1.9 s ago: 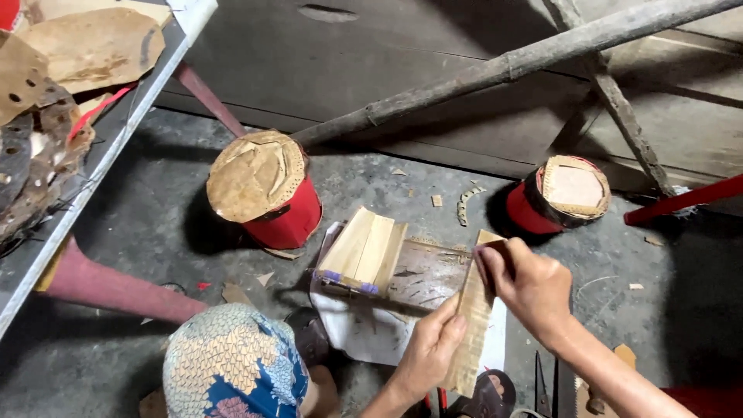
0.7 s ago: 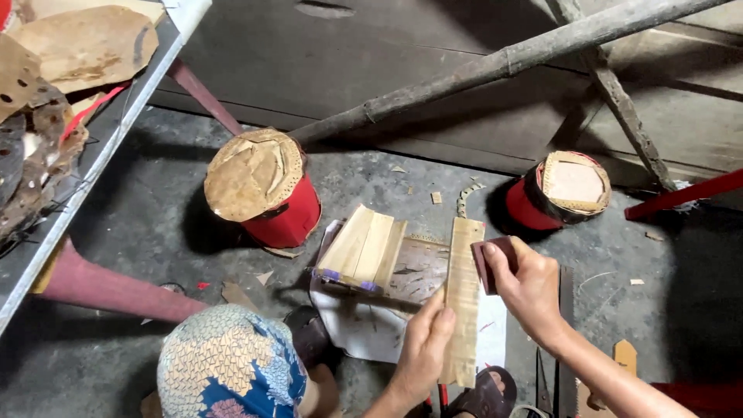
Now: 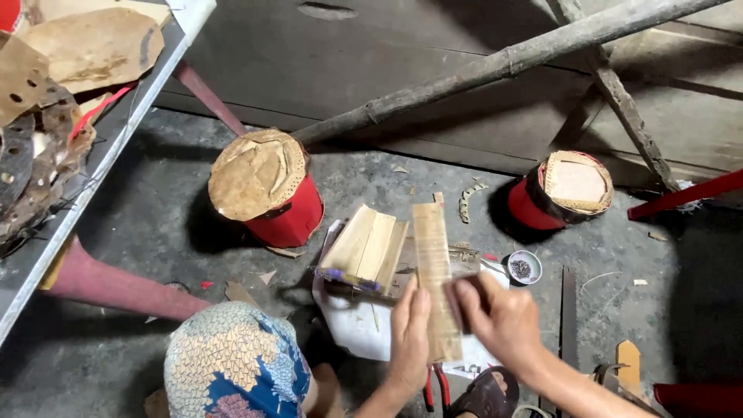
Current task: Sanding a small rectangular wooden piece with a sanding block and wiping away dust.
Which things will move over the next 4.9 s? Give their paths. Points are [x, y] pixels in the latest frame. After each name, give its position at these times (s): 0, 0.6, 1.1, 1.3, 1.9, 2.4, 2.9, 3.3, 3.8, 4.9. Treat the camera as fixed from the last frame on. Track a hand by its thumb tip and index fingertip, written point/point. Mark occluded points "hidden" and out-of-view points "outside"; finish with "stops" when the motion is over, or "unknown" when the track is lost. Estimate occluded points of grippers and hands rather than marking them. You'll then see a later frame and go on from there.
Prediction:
light wooden slat: [437, 282] [433, 285] [437, 289] [441, 293] [457, 308] [458, 309] [459, 306] [477, 321] [470, 317] [464, 302]
maroon sandpaper with white backing: [464, 301] [508, 268] [505, 270] [495, 279] [459, 297] [455, 295] [515, 255] [513, 252] [496, 263] [466, 285]
left hand: [418, 288]/[418, 268] [433, 287]/[448, 265] [418, 281]/[467, 275] [415, 278]/[462, 303] [437, 300]/[476, 332] [438, 297]/[472, 345] [438, 298]/[478, 323] [451, 313]/[490, 345] [445, 302]/[484, 340] [457, 308]/[462, 275]
right hand: [454, 294]/[463, 301] [508, 253]/[515, 267] [503, 256]/[517, 277] [490, 266]/[486, 273] [465, 275]/[482, 290] [463, 271]/[482, 287] [517, 236]/[539, 260] [516, 235]/[511, 249] [500, 247]/[498, 262] [472, 258]/[485, 273]

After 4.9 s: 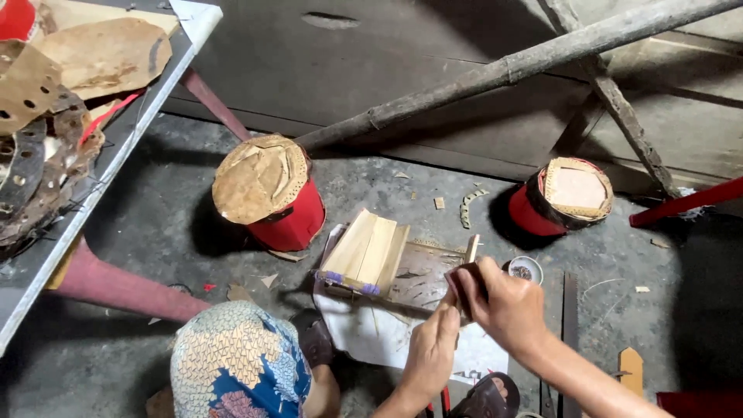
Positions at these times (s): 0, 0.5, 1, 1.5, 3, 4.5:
light wooden slat: [461, 304] [468, 309] [450, 304] [452, 297] [445, 295] [438, 294]
maroon sandpaper with white backing: [462, 287] [481, 262] [448, 320] [448, 325] [434, 338] [448, 296]
left hand: [453, 309]/[458, 278] [456, 316]/[465, 283] [438, 296]/[461, 309] [452, 301]/[453, 275] [447, 285]/[458, 289] [420, 283]/[456, 301]
right hand: [468, 260]/[481, 275] [480, 250]/[489, 261] [446, 302]/[450, 305] [451, 303]/[463, 313] [436, 324]/[439, 314] [451, 321]/[458, 286]

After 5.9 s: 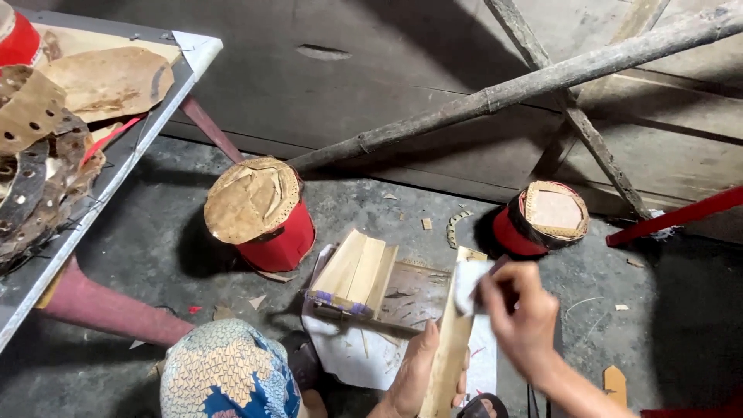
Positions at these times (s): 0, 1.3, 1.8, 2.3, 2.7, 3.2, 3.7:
maroon sandpaper with white backing: [475, 284] [461, 291] [450, 309] [450, 310] [459, 282] [447, 302] [452, 305]
left hand: [429, 318]/[467, 367] [426, 316]/[468, 361] [420, 313]/[467, 340] [424, 315]/[466, 349] [425, 313]/[465, 354] [425, 311]/[466, 343] [429, 312]/[468, 348]
right hand: [479, 287]/[488, 288] [477, 287]/[467, 276] [480, 296]/[460, 283] [471, 305]/[455, 293] [479, 279]/[464, 269] [471, 292]/[457, 280] [472, 298]/[457, 286]

